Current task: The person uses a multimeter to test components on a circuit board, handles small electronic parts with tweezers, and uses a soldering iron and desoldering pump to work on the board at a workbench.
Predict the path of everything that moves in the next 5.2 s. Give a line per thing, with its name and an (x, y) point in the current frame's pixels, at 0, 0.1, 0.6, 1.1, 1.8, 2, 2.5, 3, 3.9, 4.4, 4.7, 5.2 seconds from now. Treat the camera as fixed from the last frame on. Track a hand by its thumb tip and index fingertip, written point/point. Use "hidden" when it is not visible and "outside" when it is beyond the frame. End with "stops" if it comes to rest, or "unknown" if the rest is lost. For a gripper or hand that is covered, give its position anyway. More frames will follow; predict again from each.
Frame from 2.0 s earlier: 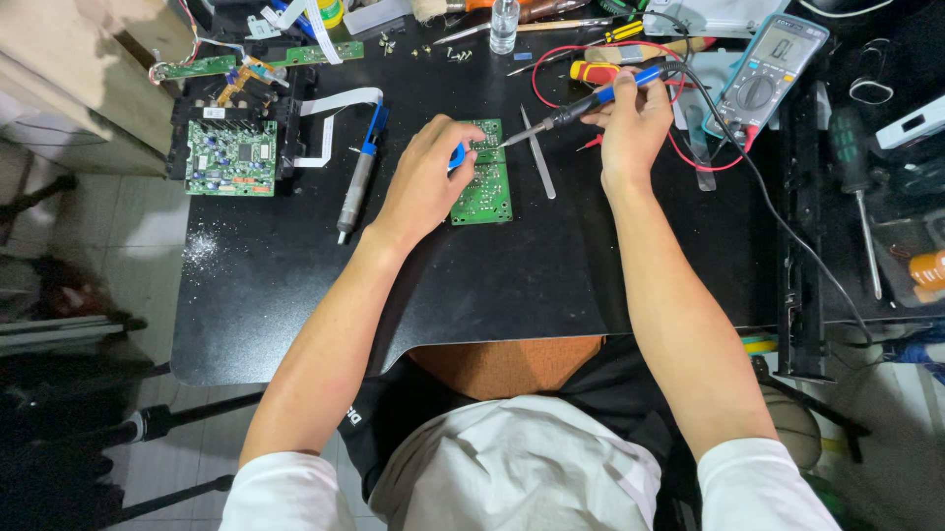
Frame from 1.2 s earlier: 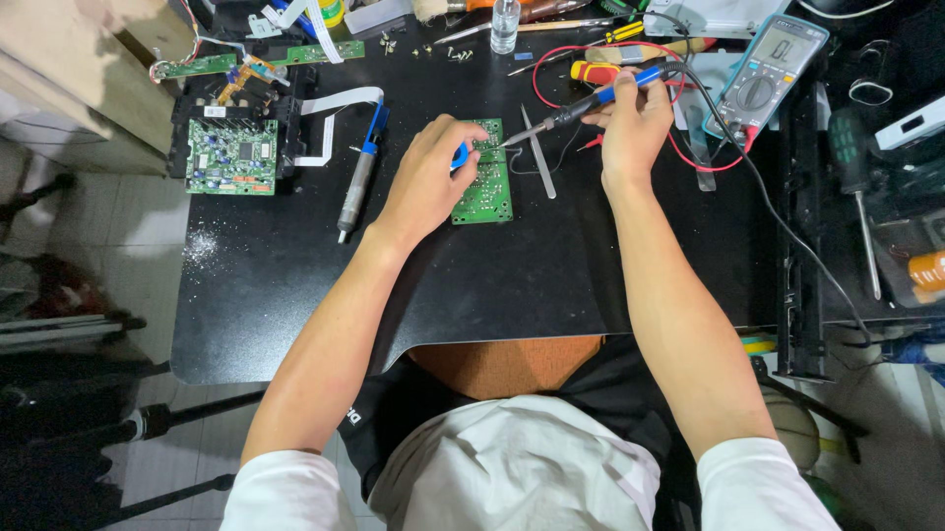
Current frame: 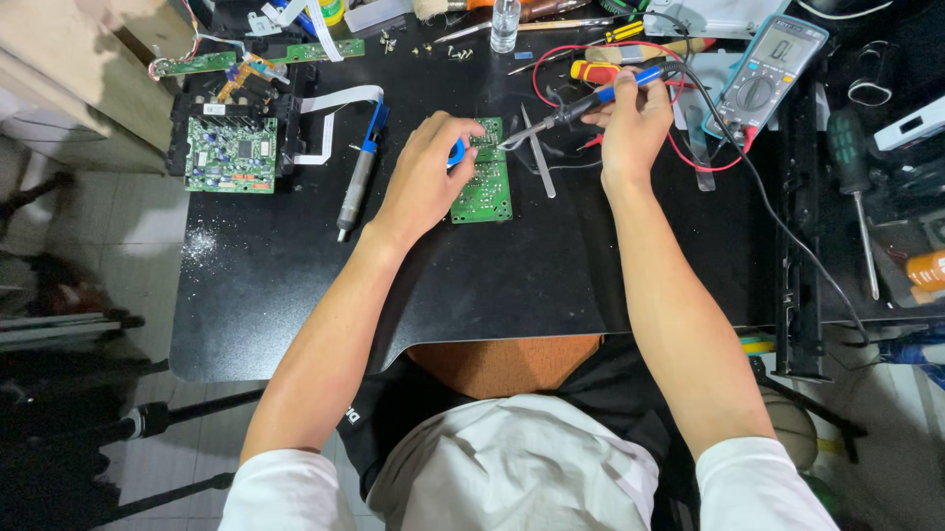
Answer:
right hand: (627, 72)/(618, 72) (629, 72)/(620, 71) (631, 69)/(620, 74) (626, 64)/(614, 64) (619, 62)/(608, 61) (618, 63)/(607, 61) (616, 62)/(604, 52) stops

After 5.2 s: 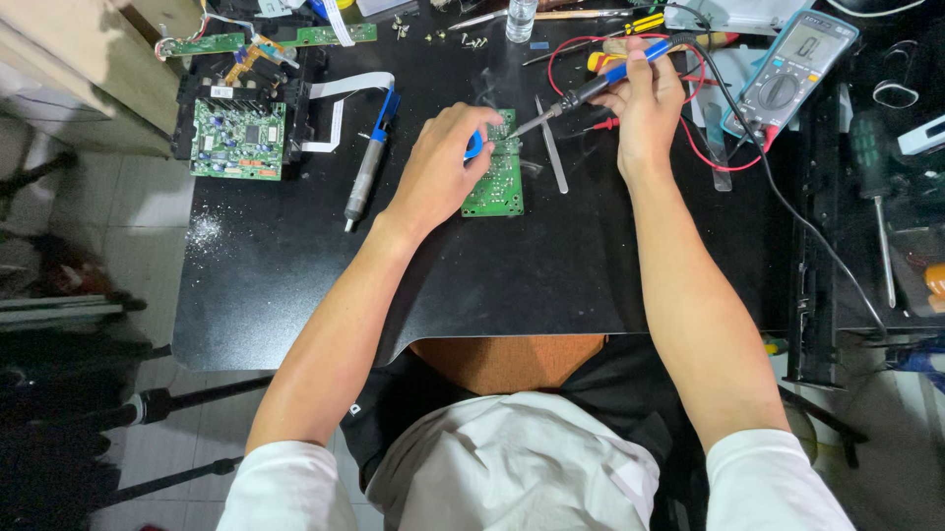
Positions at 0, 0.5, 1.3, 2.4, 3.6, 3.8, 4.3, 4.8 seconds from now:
blue-handled soldering iron: (600, 83) (600, 83) (600, 82) (603, 82) (605, 82) (605, 83) (610, 79) (613, 63)
blue solder wire spool: (472, 145) (473, 143) (459, 133) (428, 119) (433, 128) (433, 129) (427, 129) (420, 129)
left hand: (492, 149)/(497, 123) (492, 147)/(497, 122) (481, 135)/(482, 109) (438, 130)/(438, 98) (443, 138)/(442, 114) (443, 138)/(442, 114) (482, 150)/(461, 104) (511, 232)/(496, 100)
right hand: (638, 53)/(628, 39) (638, 53)/(628, 39) (638, 54)/(629, 38) (643, 52)/(636, 37) (645, 52)/(633, 39) (644, 52)/(632, 39) (653, 50)/(636, 38) (678, 48)/(661, 54)

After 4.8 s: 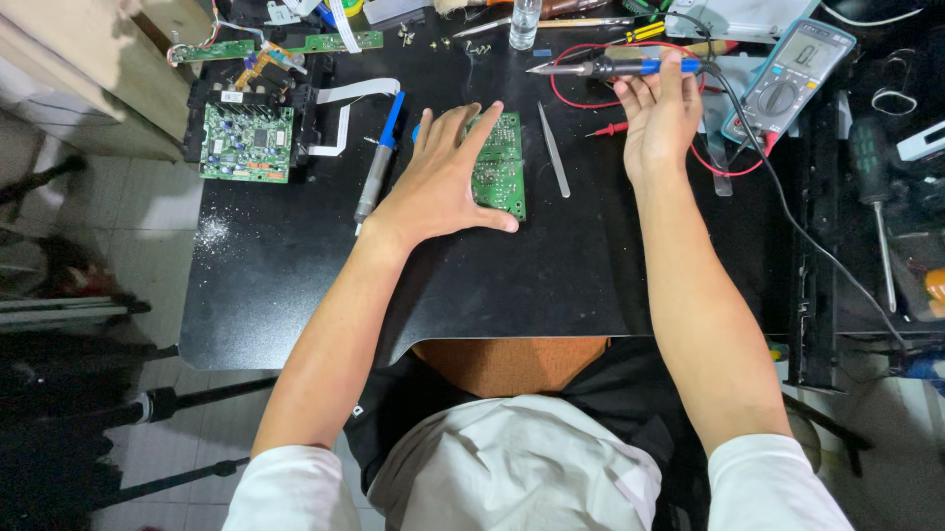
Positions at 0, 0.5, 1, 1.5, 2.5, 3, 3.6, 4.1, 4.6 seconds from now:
blue-handled soldering iron: (613, 68) (637, 60) (643, 59) (642, 57) (641, 57) (642, 53) (642, 51) (633, 60) (630, 66)
green rectangular circuit board: (498, 167) (511, 160) (522, 162) (515, 169) (516, 166) (518, 192) stops
left hand: (513, 234)/(497, 105) (516, 221)/(507, 79) (523, 205)/(528, 94) (501, 154)/(494, 95) (480, 142)/(484, 133) (495, 153)/(495, 140) (508, 192)/(505, 161) (471, 350)/(469, 341) (443, 369)/(437, 369)
right hand: (677, 53)/(660, 59) (695, 55)/(678, 58) (697, 55)/(679, 57) (697, 52)/(678, 56) (696, 51)/(678, 57) (697, 46)/(676, 52) (693, 46)/(674, 51) (688, 55)/(670, 60) (684, 55)/(665, 56)

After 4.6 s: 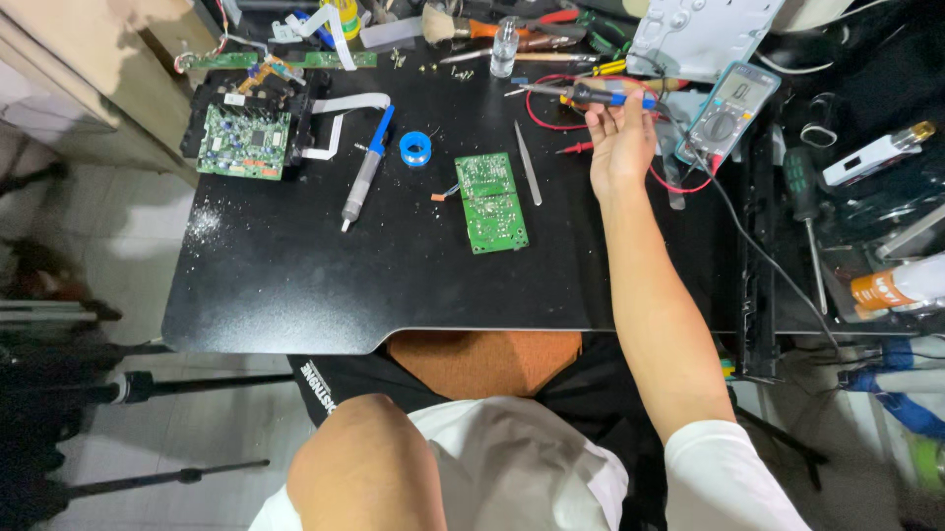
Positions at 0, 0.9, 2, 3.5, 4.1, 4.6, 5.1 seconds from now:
blue-handled soldering iron: (596, 96) (605, 83) (603, 92) (612, 69) (608, 69) (607, 83) (614, 93)
blue solder wire spool: (415, 149) (415, 149) (415, 149) (439, 136) (427, 139) (416, 142) (416, 142)
green rectangular circuit board: (490, 202) (490, 202) (490, 202) (490, 202) (490, 202) (511, 198) (483, 157)
left hand: (422, 369)/(416, 370) (398, 318)/(390, 324) (325, 467)/(319, 480) (453, 146)/(458, 124) (489, 158)/(469, 122) (548, 208)/(503, 126) (489, 137)/(479, 92)
right hand: (641, 88)/(626, 89) (651, 73)/(635, 79) (646, 92)/(630, 93) (661, 68)/(646, 62) (655, 64)/(641, 60) (656, 70)/(640, 68) (664, 84)/(642, 80)

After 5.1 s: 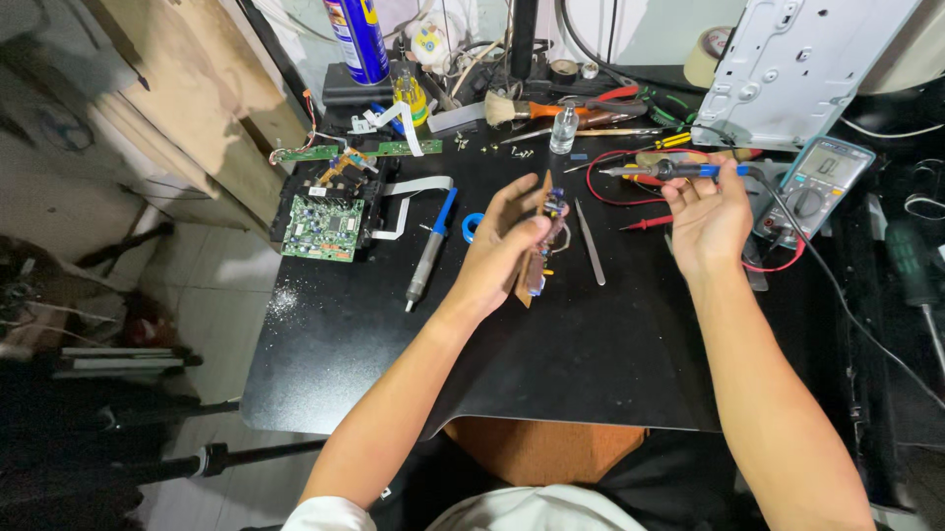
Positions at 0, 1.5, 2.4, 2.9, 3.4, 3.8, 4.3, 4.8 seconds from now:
blue-handled soldering iron: (679, 171) (652, 198) (635, 208) stops
blue solder wire spool: (472, 227) (472, 227) (471, 215) (476, 207) (502, 230) stops
green rectangular circuit board: (540, 239) (542, 265) (526, 266) stops
left hand: (548, 226)/(537, 179) (561, 244)/(528, 217) (478, 222)/(479, 197) (489, 212)/(495, 201) (524, 234)/(524, 222) stops
right hand: (736, 162)/(711, 158) (684, 185)/(683, 179) (663, 194)/(667, 185) stops

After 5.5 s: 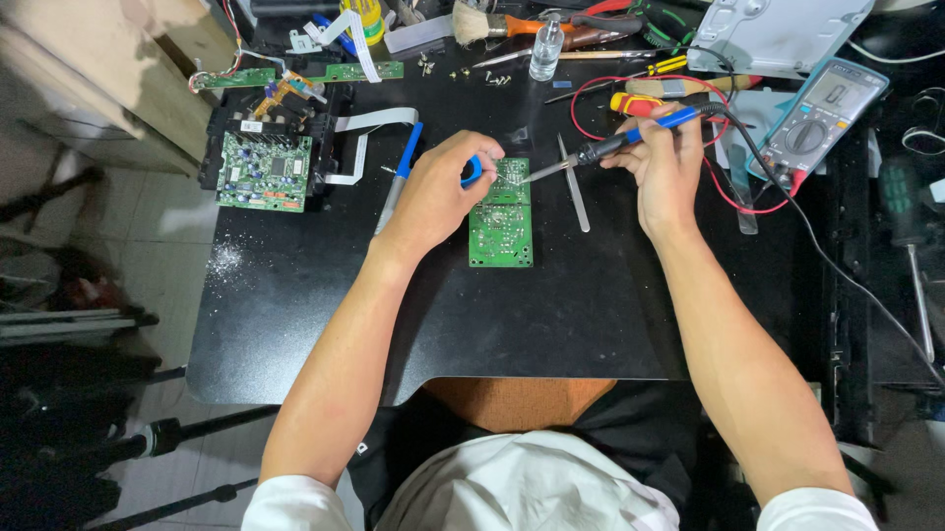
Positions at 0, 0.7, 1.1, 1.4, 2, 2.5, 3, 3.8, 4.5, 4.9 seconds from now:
blue solder wire spool: (472, 170) (463, 164) (435, 156) (438, 163) (431, 174) (431, 174) (431, 174) (431, 174) hidden hidden
blue and silver desoldering pump: (396, 187) (396, 187) (396, 187) (396, 187) (396, 157) (389, 182) (373, 97) (421, 100) (430, 108) (432, 105)
left hand: (494, 177)/(496, 155) (484, 171)/(487, 149) (452, 155)/(454, 138) (452, 162)/(453, 149) (417, 149)/(411, 132) (406, 183)/(395, 151) (384, 112)/(381, 68) (418, 96)/(422, 77) (441, 103)/(436, 85) (433, 88)/(434, 77)

